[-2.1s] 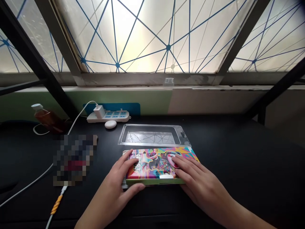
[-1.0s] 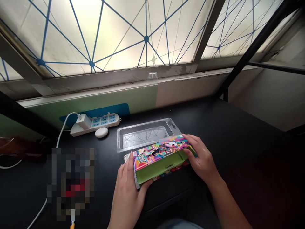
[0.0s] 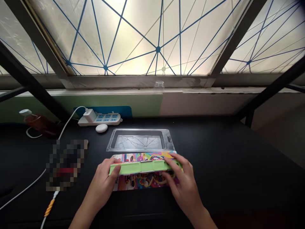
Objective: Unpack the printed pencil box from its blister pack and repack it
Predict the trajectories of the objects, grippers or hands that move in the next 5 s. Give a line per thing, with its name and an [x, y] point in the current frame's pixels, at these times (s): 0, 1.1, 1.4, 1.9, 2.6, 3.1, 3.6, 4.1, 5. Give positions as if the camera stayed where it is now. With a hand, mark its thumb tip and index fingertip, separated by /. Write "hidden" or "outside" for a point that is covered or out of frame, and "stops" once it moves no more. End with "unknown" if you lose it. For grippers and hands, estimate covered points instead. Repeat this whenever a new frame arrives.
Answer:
printed pencil box with green interior: [143, 167] [150, 162] [151, 153] [151, 152] [143, 156] [145, 156] [142, 127] [138, 130] [137, 131]
colorful printed backing card: [144, 179] [144, 179] [144, 179] [144, 179] [144, 179] [144, 179] [144, 179] [144, 179] [145, 169]
clear plastic blister tray: [140, 141] [140, 141] [140, 141] [140, 141] [140, 141] [140, 141] [140, 141] [140, 141] [138, 131]
left hand: [120, 163]/[123, 164] [133, 177]/[130, 151] [136, 167]/[131, 143] [135, 168]/[127, 138] [124, 165]/[118, 139] [126, 165]/[119, 139] [125, 136]/[121, 121] [121, 137]/[117, 126] [139, 134]/[136, 124]
right hand: [169, 170]/[165, 158] [141, 177]/[144, 149] [145, 164]/[145, 142] [146, 164]/[147, 142] [167, 182]/[166, 153] [171, 151]/[172, 139] [153, 133]/[156, 115] [150, 133]/[151, 120] [134, 165]/[141, 153]

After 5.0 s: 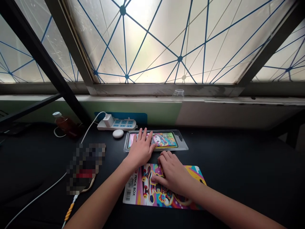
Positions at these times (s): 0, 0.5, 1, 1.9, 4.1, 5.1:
printed pencil box with green interior: [153, 141] [148, 144] [144, 151] [144, 151] hidden [165, 141]
colorful printed backing card: [164, 185] [180, 188] [205, 160] [207, 155] [178, 165] [164, 155]
clear plastic blister tray: [155, 141] [149, 145] [145, 152] [146, 151] hidden [164, 141]
left hand: [155, 143]/[152, 132] [149, 148]/[150, 138] [147, 156]/[146, 144] [146, 155]/[146, 144] [143, 146]/[143, 145] [138, 137]/[137, 140]
right hand: [151, 178]/[158, 165] [164, 165]/[165, 156] [189, 146]/[197, 153] [187, 139]/[190, 145] [194, 152]/[194, 149] [189, 145]/[198, 144]

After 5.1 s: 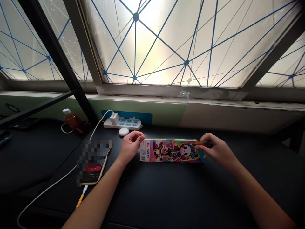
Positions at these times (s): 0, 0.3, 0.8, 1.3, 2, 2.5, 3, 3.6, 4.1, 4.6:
printed pencil box with green interior: [171, 140] [168, 142] [162, 154] [165, 158] [170, 152] hidden hidden [152, 158] [155, 152] [157, 150]
colorful printed backing card: [173, 151] [168, 153] [165, 165] [166, 170] [170, 144] [167, 152] [157, 153] [186, 155] [199, 156] [224, 158]
clear plastic blister tray: [171, 140] [168, 141] [163, 155] [166, 158] [170, 154] hidden hidden [131, 147] [154, 152] [158, 151]
left hand: [146, 135]/[144, 138] [139, 130]/[142, 134] [143, 169]/[151, 141] [143, 171]/[158, 147] [153, 158]/[155, 141] [153, 165]/[159, 152] [159, 171]/[162, 147] [156, 170]/[160, 143] [158, 152]/[156, 140] [156, 150]/[155, 138]
right hand: [195, 145]/[202, 145] [191, 152]/[204, 153] [193, 164]/[188, 157] [182, 171]/[176, 147] [183, 160]/[182, 144] [183, 164]/[169, 155] [156, 178]/[149, 154] [191, 171]/[185, 156] [173, 161]/[162, 153] [206, 159]/[187, 149]

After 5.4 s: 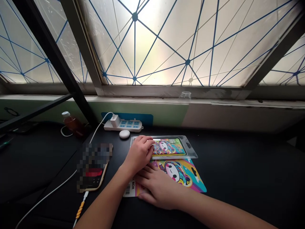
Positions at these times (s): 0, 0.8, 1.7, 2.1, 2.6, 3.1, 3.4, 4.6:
printed pencil box with green interior: [160, 147] [160, 146] [159, 146] [159, 142] [170, 182] [167, 180] [175, 179] [171, 180]
colorful printed backing card: [165, 176] [167, 172] [165, 166] stops
clear plastic blister tray: [163, 148] [162, 147] [160, 144] [160, 136] [160, 143] stops
left hand: [153, 146]/[157, 144] [153, 146]/[156, 142] [153, 147]/[154, 139] [147, 145]/[149, 134] [151, 196]/[148, 170] [148, 191]/[143, 159] [149, 195]/[140, 159] [154, 194]/[146, 163]
right hand: [137, 198]/[130, 178] [144, 186]/[138, 171] [166, 149]/[169, 140] [171, 147]/[173, 146] [200, 193]/[191, 189] [178, 189]/[174, 174] [194, 157]/[191, 151] [185, 173]/[178, 164]

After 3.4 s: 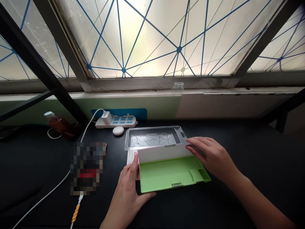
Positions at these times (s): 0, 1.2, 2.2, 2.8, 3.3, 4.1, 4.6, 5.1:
printed pencil box with green interior: [172, 170] [168, 172] [168, 172] [169, 169] [159, 138] [155, 137] [156, 135] [148, 136]
colorful printed backing card: [132, 157] [132, 157] [132, 157] [132, 157] [132, 157] [132, 157] [163, 163] [165, 168]
left hand: [147, 188]/[136, 154] [152, 187]/[142, 158] [147, 184]/[140, 158] [146, 181]/[139, 157] [137, 147]/[130, 130] [138, 146]/[132, 134] [158, 139]/[153, 128] [149, 138]/[145, 129]
right hand: [189, 148]/[186, 142] [181, 163]/[174, 156] [197, 182]/[188, 178] [194, 180]/[197, 159] [187, 153]/[186, 132] [170, 158]/[166, 151] [163, 184]/[158, 156] [164, 157]/[169, 154]

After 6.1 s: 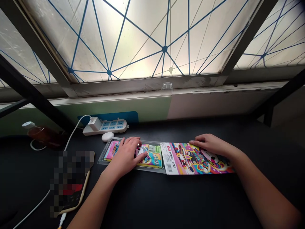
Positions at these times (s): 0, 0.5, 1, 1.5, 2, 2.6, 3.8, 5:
printed pencil box with green interior: [135, 155] [135, 154] [127, 160] [132, 158] hidden hidden [159, 158] [166, 152]
colorful printed backing card: [198, 158] [198, 152] [175, 157] [178, 157] [176, 161] [172, 158] [163, 172] [166, 146]
clear plastic blister tray: [136, 156] [136, 155] [123, 160] [130, 159] hidden hidden [160, 158] [166, 154]
left hand: [145, 152]/[142, 148] [145, 151]/[142, 147] [157, 150]/[156, 143] [128, 137]/[125, 131] [141, 147]/[142, 145] [135, 138]/[136, 139] [134, 179]/[147, 150] [147, 156]/[149, 140]
right hand: [189, 143]/[200, 150] [191, 135]/[198, 140] [173, 138]/[180, 148] [180, 146]/[180, 143] [173, 147]/[175, 145] [178, 144]/[186, 143] [178, 164]/[171, 143] [178, 155]/[181, 148]

